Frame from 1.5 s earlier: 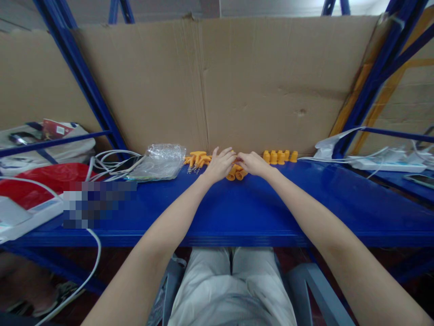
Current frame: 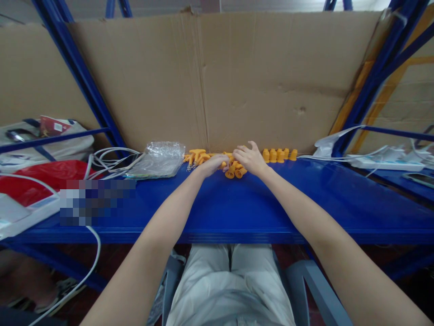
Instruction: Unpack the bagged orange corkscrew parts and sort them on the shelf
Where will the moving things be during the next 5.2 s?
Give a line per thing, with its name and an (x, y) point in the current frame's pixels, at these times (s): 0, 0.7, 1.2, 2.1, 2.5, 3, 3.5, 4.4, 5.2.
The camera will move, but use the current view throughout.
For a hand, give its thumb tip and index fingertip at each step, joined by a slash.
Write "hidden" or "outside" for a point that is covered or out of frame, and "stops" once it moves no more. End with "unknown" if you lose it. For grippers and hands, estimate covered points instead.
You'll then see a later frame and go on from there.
orange T-handle corkscrew: (226, 161) (223, 161) (222, 161) (202, 155) (205, 150) (200, 148) (197, 149) (195, 154) (194, 154)
orange corkscrew cap: hidden hidden hidden (296, 160) (291, 160) (289, 157) stops
left hand: (227, 164)/(226, 164) (229, 157)/(228, 162) (227, 158)/(227, 161) (206, 152)/(205, 152) (211, 150)/(209, 153) (207, 150)/(208, 147) (205, 161)/(204, 148) (201, 167)/(200, 155) (200, 166)/(199, 158)
right hand: (237, 155)/(232, 157) (236, 154)/(232, 155) (238, 155)/(231, 153) (293, 162)/(291, 158) (290, 164)/(289, 162) (286, 165)/(284, 161) (283, 163)/(281, 160) (283, 164)/(283, 163) (259, 155)/(259, 162)

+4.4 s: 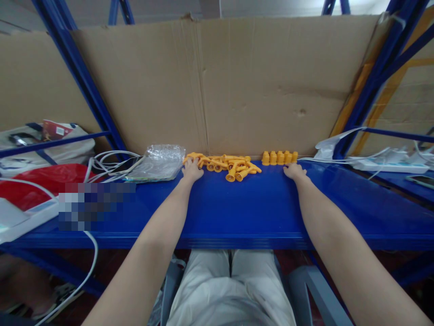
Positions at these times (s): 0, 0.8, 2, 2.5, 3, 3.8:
orange T-handle corkscrew: hidden (244, 173) (245, 149) (235, 161) stops
left hand: (201, 170)/(200, 158) (200, 169)/(199, 161) (204, 160)/(200, 145) (231, 164)/(235, 162) stops
right hand: (284, 166)/(284, 165) (259, 158)/(259, 164) (253, 159)/(248, 156) (239, 162)/(236, 160) stops

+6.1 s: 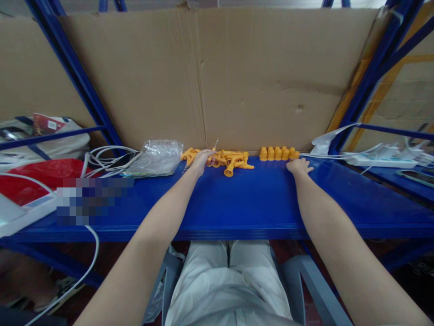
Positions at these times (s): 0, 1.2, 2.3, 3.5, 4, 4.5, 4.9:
orange T-handle corkscrew: (212, 151) (197, 146) (197, 153) stops
left hand: (218, 150)/(215, 153) (199, 152)/(202, 147) (197, 161)/(196, 159) (194, 157)/(196, 154) (194, 160)/(198, 156) (200, 154)/(206, 153) (225, 163)/(232, 160)
right hand: (289, 162)/(290, 160) (286, 163)/(285, 160) (288, 164)/(286, 162) (288, 164)/(285, 162) (283, 154)/(282, 157) (248, 157)/(246, 159) (224, 170)/(225, 172)

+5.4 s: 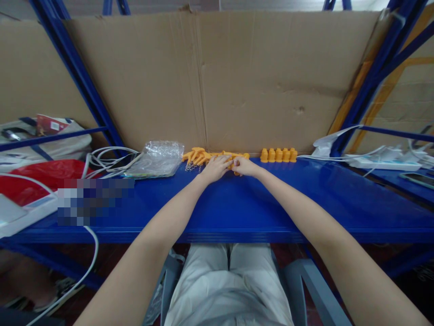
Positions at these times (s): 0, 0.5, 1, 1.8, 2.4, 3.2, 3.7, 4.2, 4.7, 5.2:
orange T-handle corkscrew: (231, 164) (229, 161) (228, 161) (220, 162) (214, 153) (203, 147) (198, 149) (194, 149) (194, 150) (198, 150)
orange corkscrew cap: (234, 165) (238, 160) hidden hidden (271, 162) (266, 160) stops
left hand: (227, 167)/(233, 162) (223, 161)/(226, 164) (224, 161)/(227, 162) (224, 161)/(221, 163) (215, 154)/(217, 153) (204, 154)/(210, 152) (199, 159)/(204, 151) (198, 159)/(200, 153) (197, 158)/(198, 150) (199, 160)/(201, 151)
right hand: (231, 168)/(232, 167) (230, 165)/(228, 163) (232, 165)/(228, 161) (241, 160)/(238, 157) (267, 155)/(273, 159) (264, 163)/(270, 163) (264, 163)/(269, 162) (262, 163)/(265, 160) (263, 162)/(262, 158) (257, 156)/(257, 159)

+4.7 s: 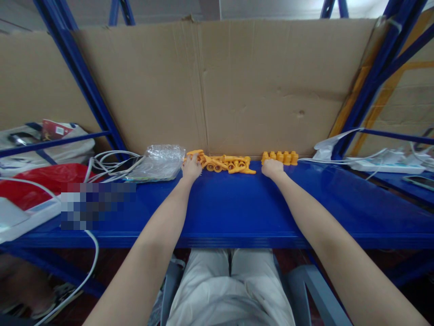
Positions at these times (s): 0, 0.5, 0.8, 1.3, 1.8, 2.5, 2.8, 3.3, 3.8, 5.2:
orange T-handle corkscrew: hidden hidden hidden hidden hidden hidden (233, 159) (229, 160) (224, 150) (223, 160)
orange T-handle corkscrew with cap: (246, 168) (246, 168) (248, 167) (250, 164) (256, 165) hidden hidden hidden hidden hidden
left hand: (198, 162)/(199, 154) (200, 163)/(203, 155) (205, 163)/(206, 155) (203, 163)/(203, 153) (201, 161)/(198, 151) (198, 158)/(200, 150) (217, 159)/(220, 150) (224, 160)/(228, 158) (224, 156)/(226, 141) (225, 166)/(220, 157)
right hand: (265, 166)/(263, 161) (258, 159)/(258, 162) (241, 165)/(239, 160) (244, 171)/(239, 165) (245, 167)/(240, 165) (243, 170)/(241, 169) (239, 164)/(240, 163) (231, 162)/(229, 159) (233, 160)/(231, 155) (239, 160)/(233, 160)

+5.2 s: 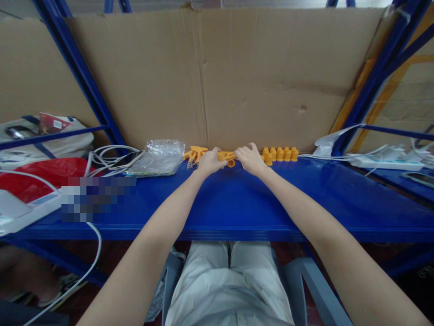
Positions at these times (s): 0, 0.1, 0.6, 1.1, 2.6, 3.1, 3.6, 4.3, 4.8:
orange T-handle corkscrew: (223, 156) (223, 156) (221, 157) (212, 156) (205, 149) (202, 145) (203, 148) (200, 148) (199, 150)
orange corkscrew cap: (236, 155) (236, 155) (237, 157) (253, 151) hidden (275, 159) hidden hidden hidden
left hand: (225, 162)/(220, 153) (225, 162)/(221, 153) (223, 162)/(219, 152) (215, 161)/(209, 153) (206, 156)/(209, 149) (206, 155)/(206, 145) (206, 161)/(208, 151) (206, 162)/(204, 151) (205, 164)/(204, 157)
right hand: (239, 156)/(233, 156) (239, 155)/(234, 155) (237, 160)/(234, 157) (254, 153)/(252, 149) unknown

